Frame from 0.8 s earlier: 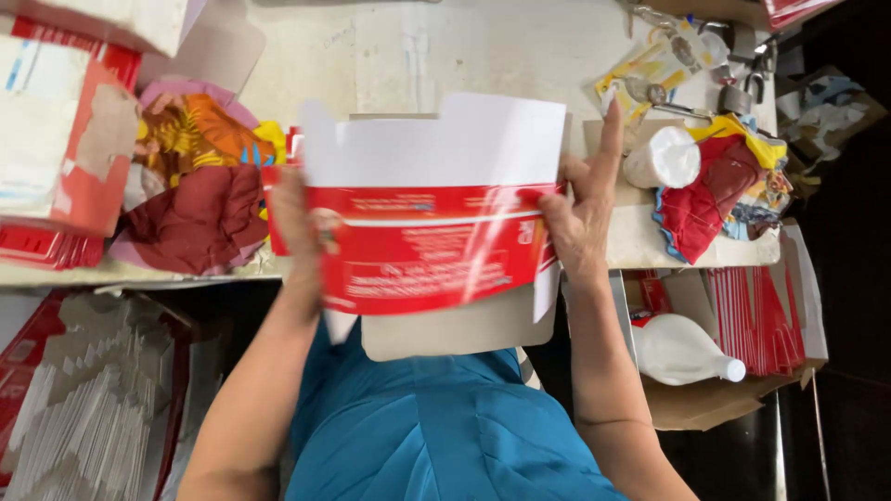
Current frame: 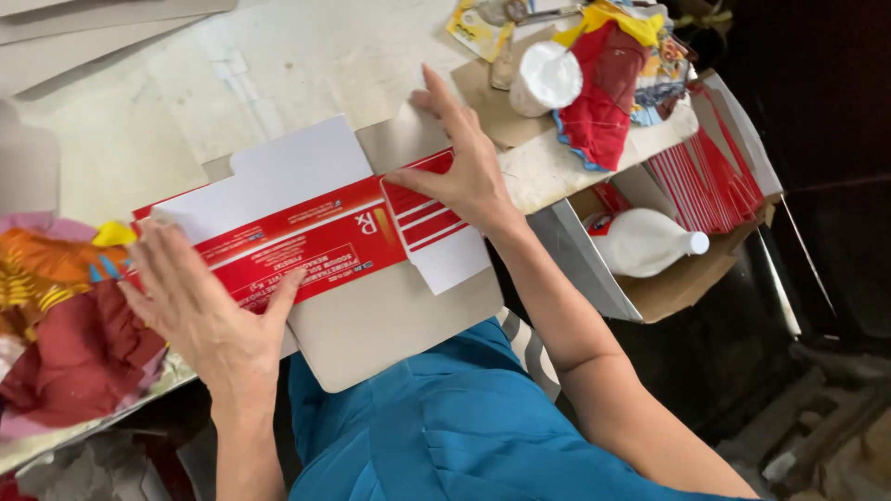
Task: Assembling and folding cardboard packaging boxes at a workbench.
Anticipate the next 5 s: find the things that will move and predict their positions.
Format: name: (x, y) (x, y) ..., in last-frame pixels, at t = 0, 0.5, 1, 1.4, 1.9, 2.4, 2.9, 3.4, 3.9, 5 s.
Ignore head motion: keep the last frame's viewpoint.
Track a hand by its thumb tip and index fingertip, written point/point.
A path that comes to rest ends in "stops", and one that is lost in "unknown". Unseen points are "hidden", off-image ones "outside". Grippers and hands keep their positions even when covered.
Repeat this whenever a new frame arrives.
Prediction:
red and white cardboard carton: (327, 250) (332, 239) (326, 247) (305, 251) (232, 294) (166, 368) (182, 391) (208, 376) (241, 338) (159, 318)
left hand: (302, 273)/(175, 233) (305, 271)/(196, 232) (301, 271)/(192, 233) (298, 269)/(197, 263) (287, 266)/(194, 269) (246, 215)/(216, 134) (315, 292)/(285, 288) (344, 263)/(317, 268) (328, 256)/(308, 264) (295, 236)/(223, 181)
right hand: (390, 179)/(428, 70) (591, 98)/(566, 70) (463, 110)/(435, 111) (452, 120)/(431, 122) (243, 228)/(159, 227) (400, 184)/(464, 101) (367, 273)/(312, 167) (290, 226)/(175, 149) (434, 167)/(431, 73) outside

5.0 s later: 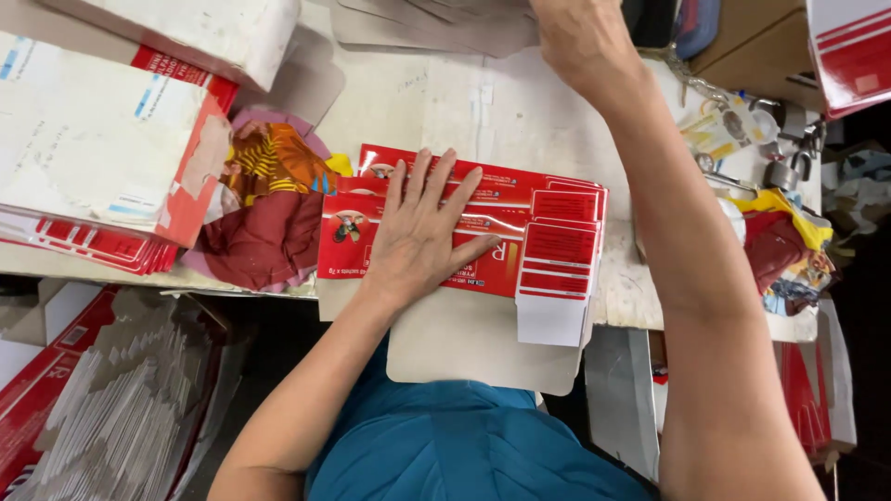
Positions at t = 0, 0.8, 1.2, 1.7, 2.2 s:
red and white cardboard carton: (459, 257) (359, 250) (359, 250) (359, 250) hidden
red and white cardboard carton: (452, 24) (521, 238) (601, 268) (489, 276) (492, 252)
left hand: (496, 241)/(472, 171) (419, 203)/(410, 153) (457, 201)/(443, 143) (380, 194)/(386, 158) (434, 201)/(416, 136)
right hand: (562, 19)/(538, 6) (683, 190)/(788, 140) (800, 243)/outside (610, 250)/(671, 178) (563, 239)/(660, 184)

